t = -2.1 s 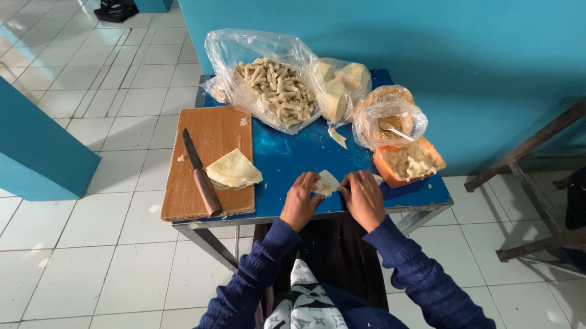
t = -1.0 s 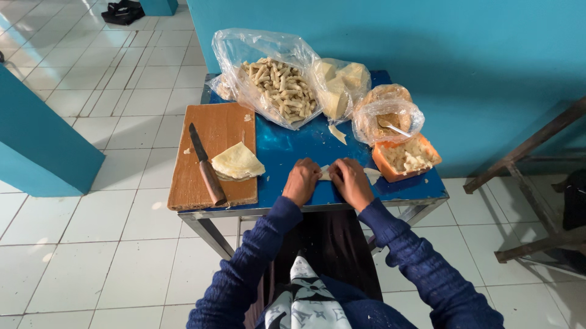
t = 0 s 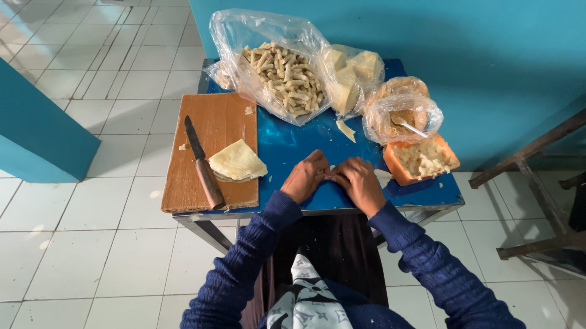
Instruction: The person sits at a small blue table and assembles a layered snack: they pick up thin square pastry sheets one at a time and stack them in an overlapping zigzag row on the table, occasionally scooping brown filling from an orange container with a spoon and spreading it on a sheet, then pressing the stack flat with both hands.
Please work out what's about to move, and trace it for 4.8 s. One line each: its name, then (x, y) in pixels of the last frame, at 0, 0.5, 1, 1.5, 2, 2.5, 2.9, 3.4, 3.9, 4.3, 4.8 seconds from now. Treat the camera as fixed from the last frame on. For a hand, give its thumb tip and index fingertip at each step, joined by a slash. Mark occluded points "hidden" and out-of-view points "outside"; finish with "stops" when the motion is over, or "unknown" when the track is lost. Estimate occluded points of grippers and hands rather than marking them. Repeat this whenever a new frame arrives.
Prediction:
small filled pastry roll: (329, 175) (327, 174) (325, 173) (327, 168) (327, 164) (310, 81) hidden hidden hidden hidden hidden
small stack of pastry sheets: (237, 160) (237, 160) (237, 160) (237, 160) (237, 160) (237, 160) (231, 160) (266, 136) (298, 171) (300, 183) (301, 179)
thin pastry sheet: hidden hidden hidden hidden hidden hidden hidden hidden hidden (329, 164) (324, 151)
left hand: (327, 178)/(326, 172) (326, 178)/(325, 170) (325, 178)/(326, 168) (324, 174)/(328, 161) (313, 170)/(322, 152) (286, 201)/(288, 193) (257, 203)/(252, 192) (258, 184)/(241, 167) (288, 179)/(295, 170) (286, 183)/(295, 177) (298, 187)/(298, 178)
right hand: (331, 177)/(335, 173) (331, 176)/(334, 172) (332, 175)/(334, 170) (342, 176)/(336, 166) (339, 171)/(334, 162) (325, 95)/(318, 85) (241, 170)/(243, 159) (278, 137)/(273, 140) (304, 184)/(307, 173) (341, 156)/(337, 155) (330, 164)/(327, 158)

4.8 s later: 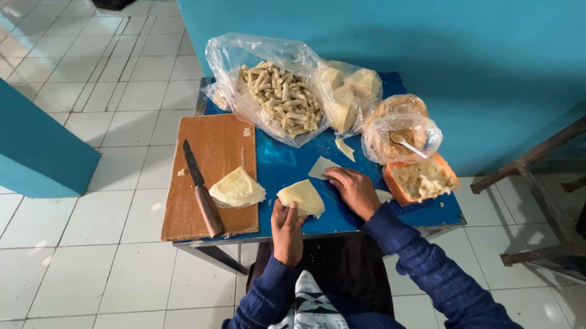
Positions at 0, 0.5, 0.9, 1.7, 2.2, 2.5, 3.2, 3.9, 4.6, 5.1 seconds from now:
small stack of pastry sheets: (301, 197) (307, 199) (308, 205) (297, 203) (297, 202) (297, 201) (303, 199) (312, 204) (301, 205) (310, 200)
thin pastry sheet: hidden hidden (326, 188) (320, 177) (320, 177) (320, 177) (326, 175) (328, 176) hidden hidden
left hand: (299, 204)/(298, 194) (301, 198)/(308, 191) (306, 199)/(304, 194) (293, 203)/(290, 195) (292, 202)/(290, 197) (290, 201)/(291, 194) (296, 203)/(298, 193) (307, 204)/(310, 207) (287, 203)/(294, 207) (303, 204)/(307, 205)
right hand: (330, 179)/(327, 173) (316, 197)/(318, 193) (335, 184)/(330, 185) (330, 172)/(330, 168) (337, 161)/(340, 159) (333, 164)/(338, 162) (344, 174)/(348, 168) (323, 204)/(324, 200) (333, 182)/(330, 177) (318, 212)/(323, 199)

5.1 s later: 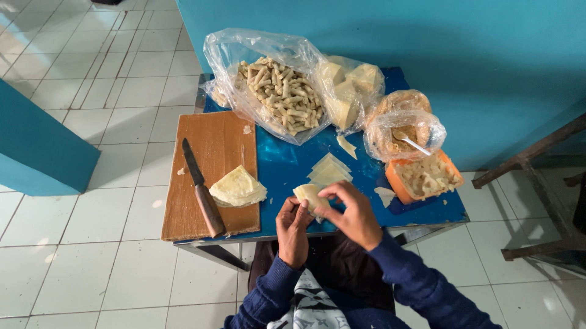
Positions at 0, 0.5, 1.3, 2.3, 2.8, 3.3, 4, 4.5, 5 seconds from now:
small stack of pastry sheets: (311, 197) (313, 204) (301, 205) (309, 203) (310, 205) (300, 207) (302, 205) (310, 206) (310, 207)
left hand: (304, 201)/(308, 203) (307, 205)/(310, 206) (288, 203)/(294, 205) (309, 207)/(308, 208) (309, 206)/(309, 211) (286, 205)/(291, 208) (295, 208)/(298, 207) (303, 208)/(309, 211) (308, 207)/(307, 210)
right hand: (319, 209)/(324, 196) (326, 198)/(323, 201) (340, 175)/(340, 173) (315, 211)/(321, 200) (320, 207)/(322, 202) (353, 182)/(351, 182) (333, 203)/(328, 196) (318, 206)/(320, 200) (323, 208)/(320, 203)

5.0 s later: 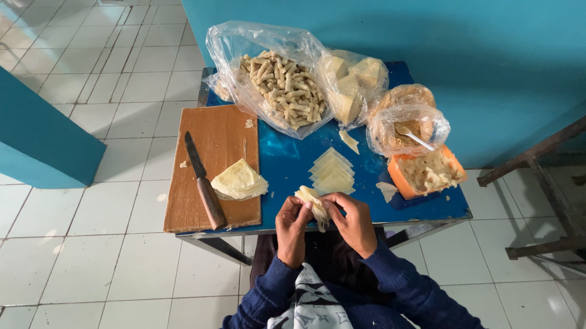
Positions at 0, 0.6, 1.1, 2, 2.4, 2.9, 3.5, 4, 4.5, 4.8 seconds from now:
small stack of pastry sheets: (312, 202) (316, 207) (299, 200) (313, 205) (317, 209) (318, 208) (295, 204) (307, 208) (300, 207) (251, 175)
thin pastry sheet: hidden (320, 201) (330, 184) (333, 184) (333, 184) (333, 184) hidden hidden hidden hidden
thin pastry sheet: hidden hidden hidden hidden hidden hidden hidden hidden (348, 188) (327, 205)
left hand: (310, 202)/(309, 205) (310, 203)/(309, 202) (294, 201)/(290, 199) (309, 204)/(307, 204) (321, 206)/(311, 203) (318, 209)/(312, 207) (292, 205)/(286, 204) (308, 207)/(301, 206) (293, 202)/(286, 201) (249, 180)/(228, 164)
right hand: (324, 203)/(322, 198) (329, 202)/(324, 206) (344, 185)/(338, 179) (325, 203)/(324, 203) (329, 206)/(325, 204) (335, 199)/(330, 202) (341, 204)/(337, 199) (323, 221)/(327, 201) (352, 183)/(350, 182) (339, 214)/(333, 208)

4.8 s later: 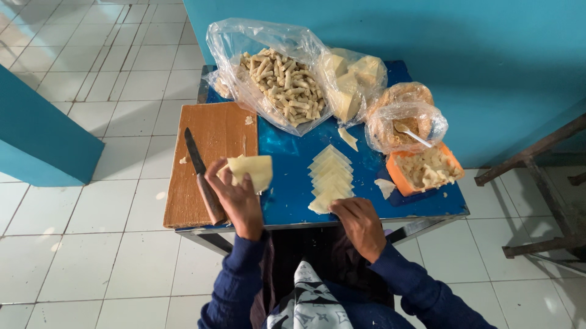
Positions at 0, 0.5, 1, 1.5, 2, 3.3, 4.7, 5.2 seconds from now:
left hand: (248, 178)/(227, 161) (243, 177)/(232, 159) (237, 181)/(226, 162) (239, 185)/(227, 170) (323, 222)/(320, 193) (334, 227)/(323, 200) (324, 210)/(319, 183) (330, 198)/(322, 174)
right hand: (338, 212)/(332, 205) (335, 222)/(334, 209) (434, 206)/(429, 181) (426, 194)/(427, 185) (364, 206)/(341, 186) (358, 204)/(333, 182) (350, 211)/(328, 191) (364, 190)/(330, 179)

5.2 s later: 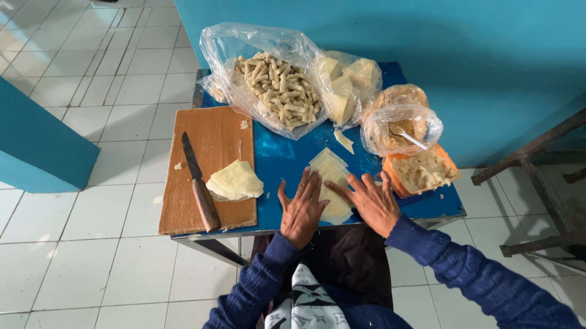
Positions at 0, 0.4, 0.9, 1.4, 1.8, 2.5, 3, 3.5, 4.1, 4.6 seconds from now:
left hand: (327, 201)/(318, 177) (327, 202)/(319, 178) (328, 198)/(319, 177) (329, 198)/(319, 179) (329, 197)/(320, 178) (323, 194)/(318, 179) (322, 195)/(318, 179) (323, 179)/(316, 160) (318, 180)/(314, 160) (313, 209)/(302, 205)
right hand: (361, 192)/(327, 181) (361, 180)/(327, 169) (352, 175)/(326, 161) (358, 170)/(324, 160) (352, 159)/(325, 145) (440, 212)/(417, 177) (429, 229)/(409, 194) (344, 161)/(327, 142) (404, 136)/(408, 132) (417, 140)/(413, 139)

